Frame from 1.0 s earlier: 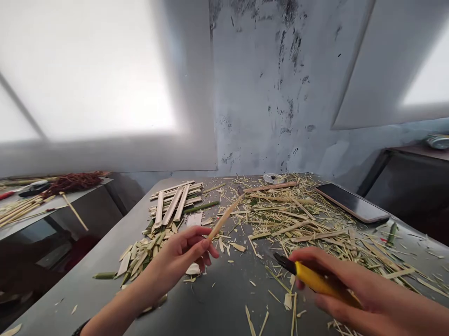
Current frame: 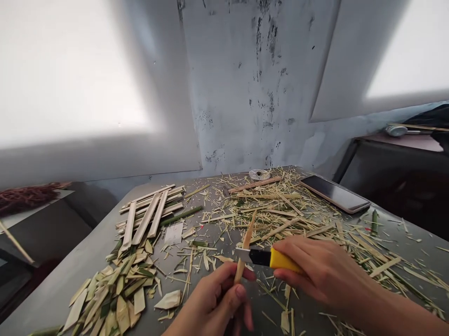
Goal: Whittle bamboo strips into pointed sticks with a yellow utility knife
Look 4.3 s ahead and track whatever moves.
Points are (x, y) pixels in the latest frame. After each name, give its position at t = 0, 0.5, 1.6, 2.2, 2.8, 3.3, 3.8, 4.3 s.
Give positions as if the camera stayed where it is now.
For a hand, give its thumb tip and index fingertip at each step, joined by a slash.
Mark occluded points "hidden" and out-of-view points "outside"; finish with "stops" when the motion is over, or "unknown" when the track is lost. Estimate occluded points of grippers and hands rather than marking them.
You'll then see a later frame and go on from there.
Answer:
pointed bamboo stick: (244, 252) (242, 249) (236, 253) (243, 254) (252, 268) (243, 262) (245, 267) (261, 286)
yellow utility knife: (279, 260) (287, 234) (292, 245) (283, 264) (292, 236) (283, 257) (282, 270) (307, 200)
left hand: (247, 284)/(255, 288) (239, 267)/(250, 277) (239, 269)/(236, 267) (243, 271)/(246, 278) (246, 279)/(255, 299) (243, 276)/(250, 297) (243, 279)/(248, 299) (255, 296)/(259, 321)
right hand: (277, 274)/(274, 257) (290, 235)/(298, 230) (287, 254)/(288, 243) (275, 275)/(277, 258) (281, 243)/(297, 243) (280, 252)/(297, 251) (272, 278)/(288, 275) (299, 213)/(318, 216)

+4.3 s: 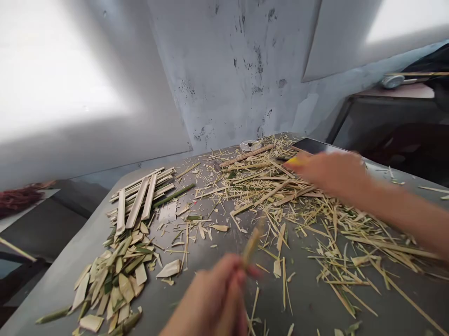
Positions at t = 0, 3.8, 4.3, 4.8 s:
yellow utility knife: (295, 162) (327, 153) (281, 306) (335, 157)
right hand: (286, 175)/(305, 177) (300, 164)/(322, 173) (270, 328)/(288, 266) (313, 174)/(334, 176)

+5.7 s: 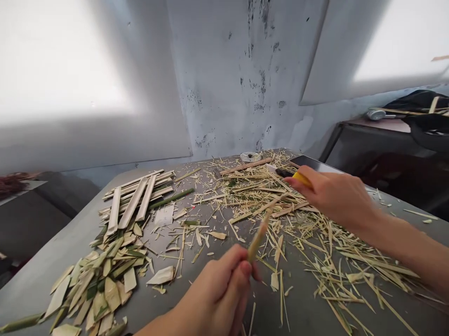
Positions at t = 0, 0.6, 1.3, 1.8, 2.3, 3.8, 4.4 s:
pointed bamboo stick: (258, 239) (245, 235) (246, 236) (244, 232) (253, 239) (241, 224) (238, 221)
yellow utility knife: (300, 179) (282, 226) (297, 208) (282, 217) (381, 141) (271, 238) (316, 173)
left hand: (248, 254)/(256, 284) (242, 252)/(251, 274) (245, 252)/(253, 273) (243, 247)/(249, 270) (251, 259)/(256, 284) (230, 236)/(236, 264) (230, 234)/(234, 263)
right hand: (285, 190)/(301, 195) (270, 237)/(289, 231) (289, 214)/(308, 213) (265, 231)/(285, 224) (357, 155)/(370, 168) (263, 246)/(276, 239) (305, 179)/(318, 188)

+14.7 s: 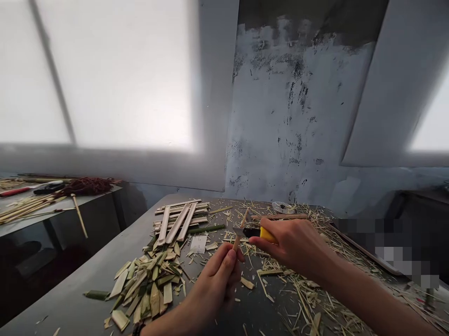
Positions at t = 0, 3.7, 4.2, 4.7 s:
pointed bamboo stick: (237, 242) (340, 326) (340, 328) (326, 328)
yellow utility knife: (266, 234) (358, 279) (358, 282) (362, 291)
right hand: (252, 242)/(273, 241) (327, 263)/(331, 281) (328, 266)/(331, 284) (329, 275)/(327, 289)

